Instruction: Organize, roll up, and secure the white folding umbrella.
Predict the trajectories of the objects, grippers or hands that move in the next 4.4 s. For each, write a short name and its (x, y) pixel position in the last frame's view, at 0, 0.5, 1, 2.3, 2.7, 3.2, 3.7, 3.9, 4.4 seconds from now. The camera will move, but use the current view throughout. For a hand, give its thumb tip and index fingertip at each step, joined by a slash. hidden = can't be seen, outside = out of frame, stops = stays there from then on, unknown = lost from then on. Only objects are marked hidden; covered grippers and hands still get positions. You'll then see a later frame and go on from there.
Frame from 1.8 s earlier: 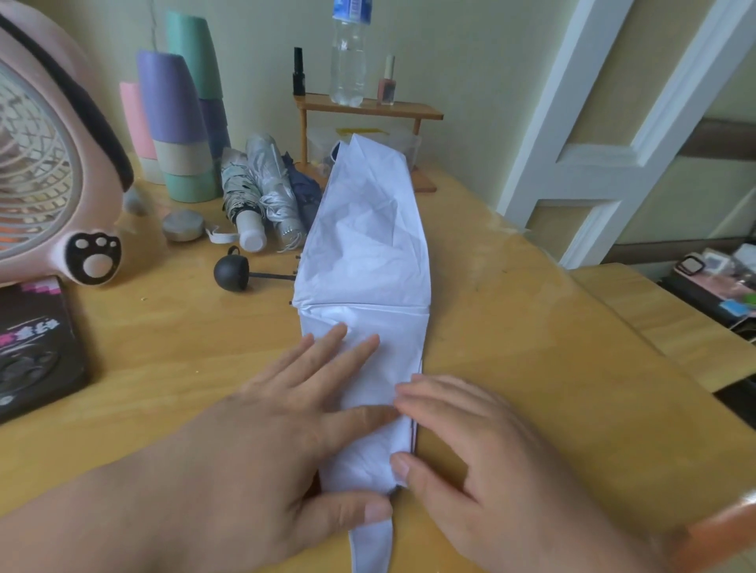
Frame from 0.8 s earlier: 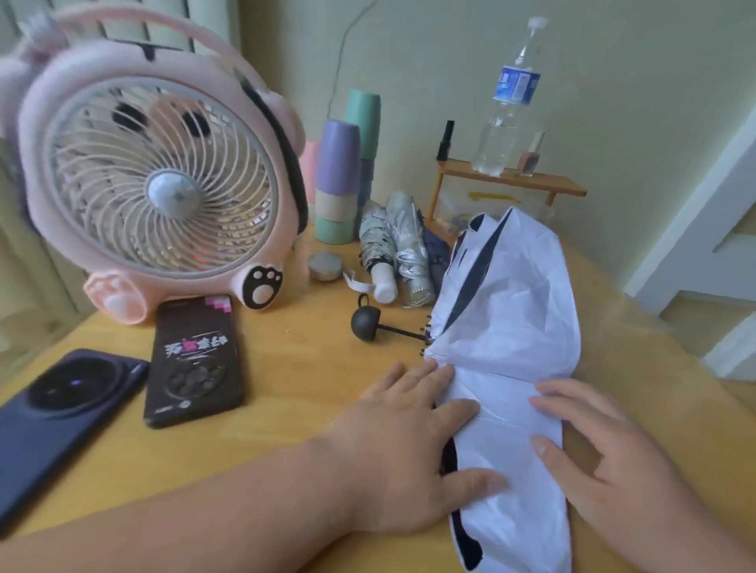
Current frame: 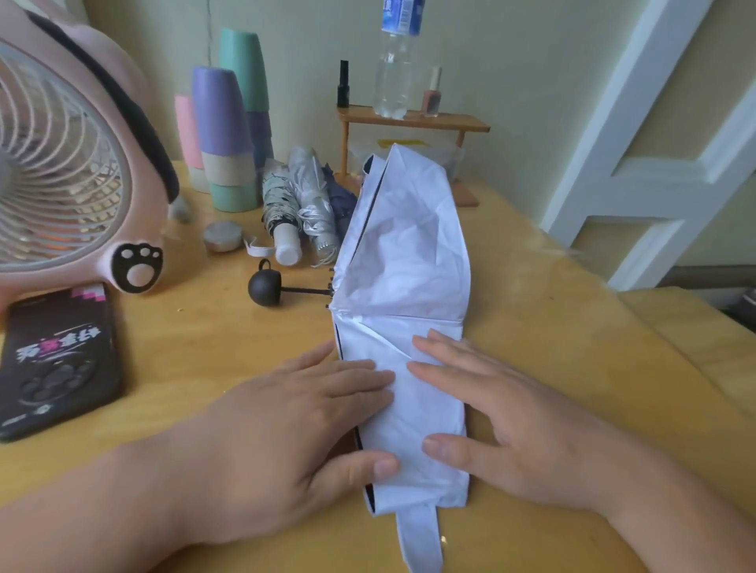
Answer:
white folding umbrella: (398, 321) (401, 321) (413, 275) (441, 278) (428, 327) (409, 340) (407, 342) (409, 334) (406, 332)
left hand: (392, 453)/(398, 383) (390, 513)/(412, 411) (397, 247)/(386, 286) (413, 330)/(423, 297) (420, 475)/(447, 451) (398, 535)/(445, 464) (421, 485)/(453, 405) (436, 542)/(441, 397) (413, 494)/(442, 481)
right hand: (424, 444)/(400, 352) (476, 408)/(413, 371) (429, 339)/(446, 272) (427, 500)/(362, 461) outside unknown

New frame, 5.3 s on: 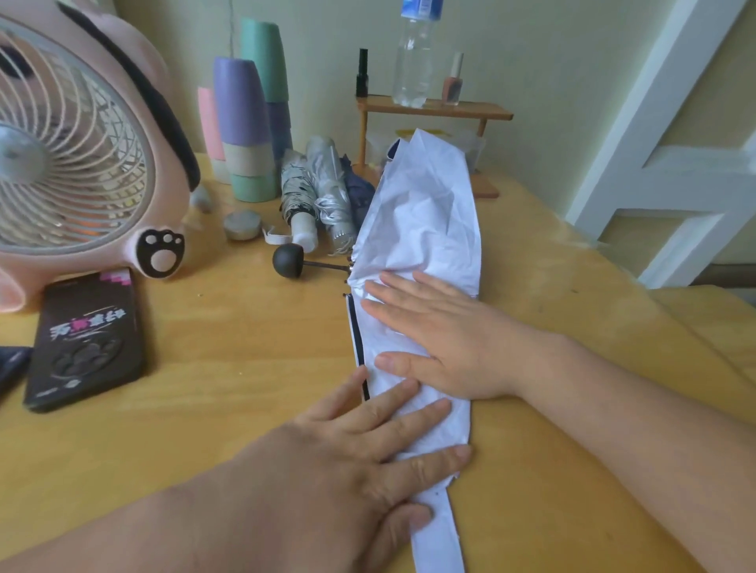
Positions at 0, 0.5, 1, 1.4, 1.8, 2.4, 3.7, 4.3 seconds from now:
white folding umbrella: (416, 295) (417, 295) (418, 294) (420, 294) (433, 303) (423, 288) (420, 305) (417, 296)

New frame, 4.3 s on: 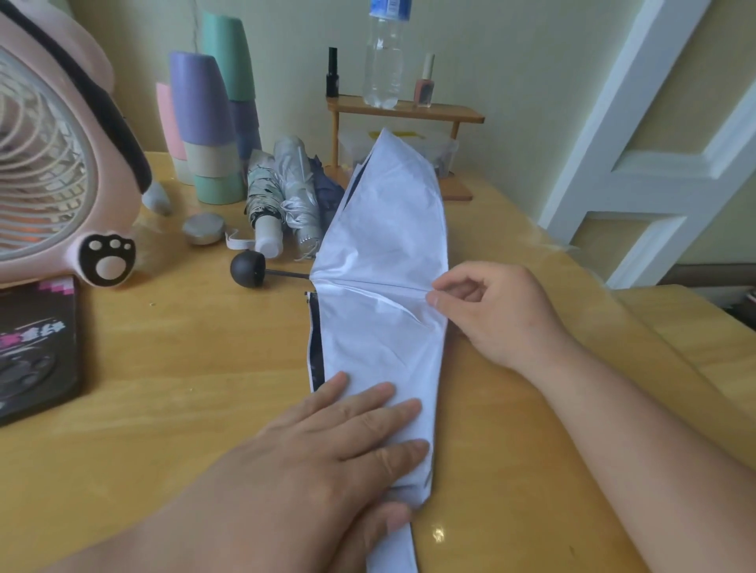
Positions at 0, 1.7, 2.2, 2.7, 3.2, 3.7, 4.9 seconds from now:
white folding umbrella: (380, 305) (373, 298) (377, 305) (380, 305) (378, 302) (371, 297) (347, 324)
left hand: (411, 487)/(418, 447) outside unknown
right hand: (427, 294)/(434, 290) (327, 374)/(307, 328) (333, 397)/(301, 330) (435, 264)/(460, 224) (433, 247)/(443, 175) (397, 111)/(417, 76) (412, 484)/(404, 387)

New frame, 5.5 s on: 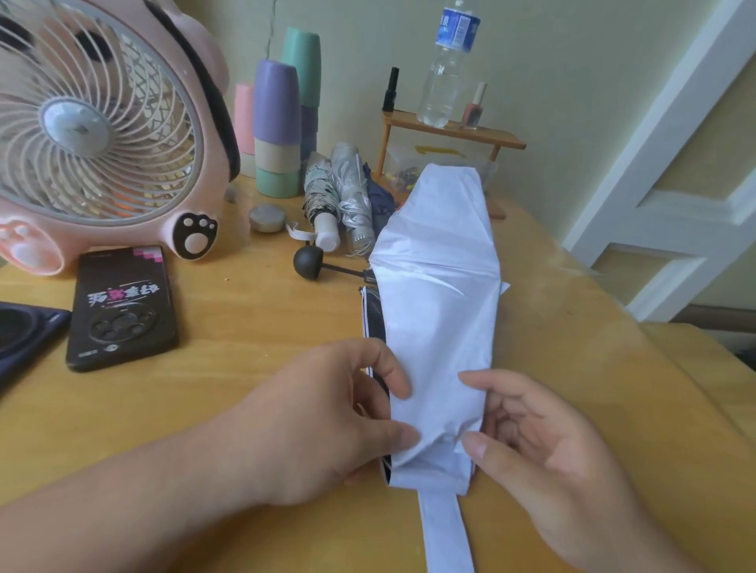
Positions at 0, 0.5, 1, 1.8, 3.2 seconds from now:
left hand: (411, 431)/(404, 396) (401, 426)/(406, 423) (420, 473)/(423, 428) (425, 442)/(414, 443) (410, 475)/(418, 415)
right hand: (458, 451)/(457, 384) (473, 450)/(458, 393) (471, 463)/(469, 382) (456, 442)/(457, 411) (480, 488)/(462, 474)

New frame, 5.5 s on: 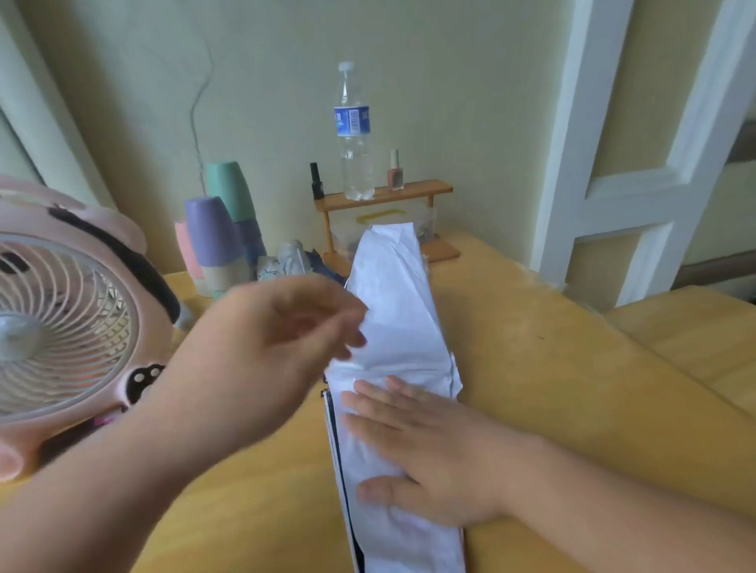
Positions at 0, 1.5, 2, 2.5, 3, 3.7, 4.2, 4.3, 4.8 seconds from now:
white folding umbrella: (392, 378) (390, 365) (392, 368) (399, 377) (384, 388) (379, 399) (375, 407) stops
left hand: (370, 303)/(381, 324) (401, 211)/(399, 211) (388, 184)/(377, 194) (399, 283)/(380, 289) (403, 483)/(407, 477) outside outside (362, 571)/outside (380, 557)/(359, 529)
right hand: (357, 481)/(342, 403) (358, 492)/(334, 416) (357, 495)/(332, 414) (353, 498)/(334, 414) (384, 490)/(365, 461) (436, 545)/(414, 437) (440, 572)/(413, 481) (446, 565)/(417, 477) (447, 567)/(423, 486)

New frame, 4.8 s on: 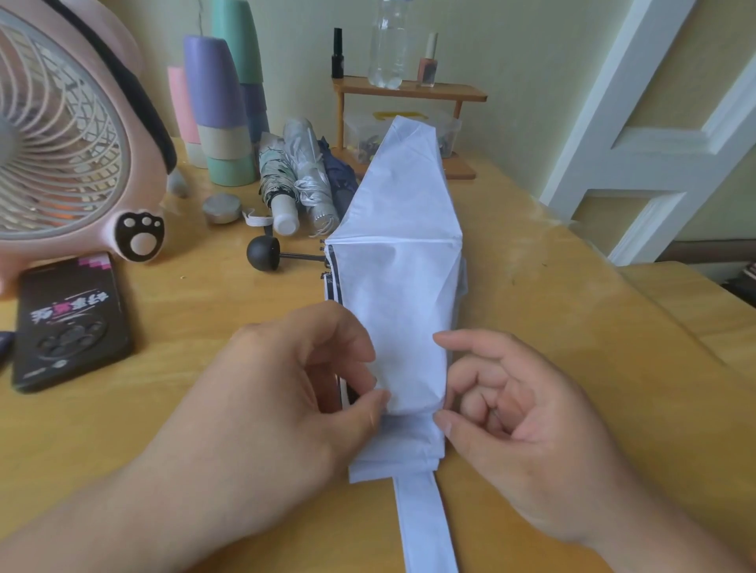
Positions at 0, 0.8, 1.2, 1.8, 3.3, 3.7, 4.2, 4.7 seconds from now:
white folding umbrella: (395, 274) (396, 273) (398, 273) (395, 276) (412, 288) (399, 290) (397, 287) (391, 290)
left hand: (384, 400)/(373, 370) (379, 448)/(384, 423) (355, 422)/(387, 405) (373, 419)/(354, 360) (449, 309)/(446, 246) (455, 323)/(443, 247) (449, 342)/(426, 245) (425, 462)/(460, 374)
right hand: (440, 420)/(436, 347) (440, 423)/(414, 410) (440, 428)/(411, 399) (437, 432)/(409, 402) (454, 450)/(433, 456) (455, 238)/(447, 251) (430, 245)/(422, 250) (408, 246)/(409, 261)

